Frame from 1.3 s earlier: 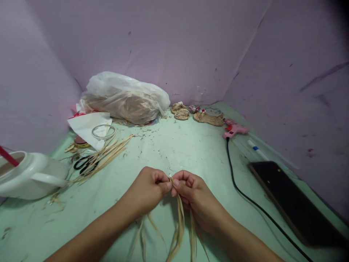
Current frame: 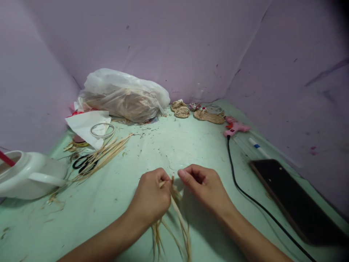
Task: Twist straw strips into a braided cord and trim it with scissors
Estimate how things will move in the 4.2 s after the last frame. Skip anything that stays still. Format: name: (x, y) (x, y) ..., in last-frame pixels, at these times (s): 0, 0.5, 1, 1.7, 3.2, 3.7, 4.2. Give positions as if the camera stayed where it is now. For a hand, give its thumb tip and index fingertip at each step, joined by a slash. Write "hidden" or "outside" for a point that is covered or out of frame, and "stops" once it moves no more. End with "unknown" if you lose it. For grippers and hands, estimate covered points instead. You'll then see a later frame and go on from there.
tied bundle of straw strips: (174, 205) (178, 210) (164, 206) (162, 206) (178, 202) (182, 199) (182, 200)
left hand: (171, 182)/(169, 189) (182, 190)/(177, 199) (177, 181)/(173, 187) (176, 178)/(173, 184) (177, 180)/(176, 189) (173, 184)/(174, 193) (173, 183)/(172, 192)
right hand: (178, 172)/(178, 184) (176, 171)/(184, 188) (170, 181)/(171, 184) (172, 179)/(174, 192) (169, 178)/(172, 189) (171, 182)/(175, 193) (171, 184)/(173, 194)

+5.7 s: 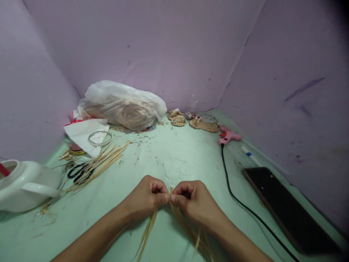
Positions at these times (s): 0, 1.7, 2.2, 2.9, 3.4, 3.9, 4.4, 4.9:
tied bundle of straw strips: (176, 211) hidden hidden (146, 179) (137, 165) stops
woven straw sandal with red bead: (204, 125) (204, 125) (201, 123) (198, 133) (191, 157) (197, 159) stops
right hand: (171, 198)/(172, 203) (219, 130)/(215, 131) (205, 128)/(205, 128) (195, 141)/(199, 138) (201, 172)/(195, 171) (196, 169)/(193, 168) (194, 168)/(192, 168) (194, 169)/(192, 164)

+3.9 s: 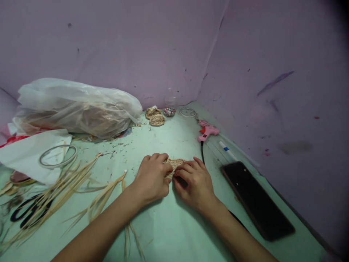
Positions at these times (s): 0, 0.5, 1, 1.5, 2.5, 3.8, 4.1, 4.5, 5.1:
woven straw sandal with red bead: (176, 167) (175, 165) (175, 165) (174, 165) (174, 165) (174, 171) (172, 174) (170, 175) (169, 175)
left hand: (171, 176)/(172, 175) (170, 175)/(170, 178) (168, 175)/(171, 172) (170, 176)/(170, 178) (172, 176)/(171, 174) (151, 167)/(150, 161) (155, 158)/(152, 149) (155, 173)/(157, 176) (158, 176)/(160, 182)
right hand: (176, 178)/(172, 177) (174, 178)/(172, 177) (174, 178)/(172, 173) (173, 177)/(171, 176) (173, 175)/(171, 176) (196, 159)/(190, 155) (194, 163)/(188, 163) (184, 171)/(182, 173) (180, 172)/(179, 175)

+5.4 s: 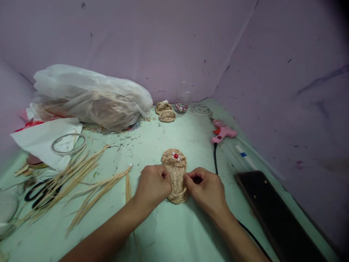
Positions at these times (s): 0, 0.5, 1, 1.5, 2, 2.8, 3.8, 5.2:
left hand: (166, 175)/(166, 183) (166, 176)/(166, 183) (166, 174)/(167, 183) (166, 176)/(168, 183) (174, 175)/(168, 181) (175, 176)/(171, 178) (175, 175)/(172, 180) (109, 240)/outside
right hand: (187, 175)/(187, 180) (186, 175)/(184, 178) (191, 176)/(186, 174) (188, 177)/(183, 178) (186, 175)/(186, 179) (186, 175)/(185, 181) (187, 176)/(185, 181) (216, 174)/(209, 162)

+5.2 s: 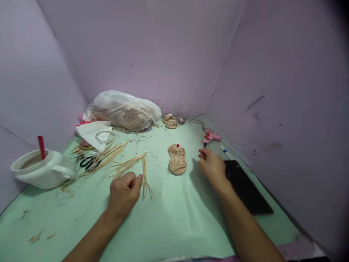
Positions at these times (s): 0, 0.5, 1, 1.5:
left hand: (140, 177)/(131, 191) (149, 184)/(147, 189) (153, 186)/(152, 192) (154, 187)/(154, 194)
right hand: (203, 157)/(199, 151) (203, 155)/(200, 149) (196, 160)/(191, 145) (194, 162)/(192, 147)

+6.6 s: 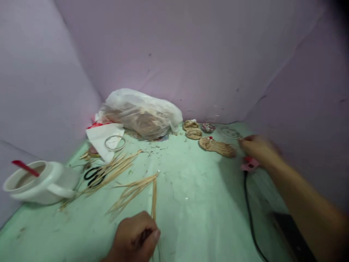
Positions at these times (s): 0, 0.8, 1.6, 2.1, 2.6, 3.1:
tied bundle of straw strips: (141, 186) (154, 205) (169, 214) (163, 209) (163, 208) (183, 229)
left hand: (149, 218)/(147, 232) (149, 176)/(152, 178) (160, 188)/(161, 191) (168, 189)/(167, 192) (168, 197)/(169, 191) (166, 199)/(170, 203)
right hand: (235, 140)/(233, 145) (163, 187)/(161, 179) (164, 190)/(162, 189) (164, 193)/(164, 193) (165, 188)/(168, 196) (170, 185)/(168, 189)

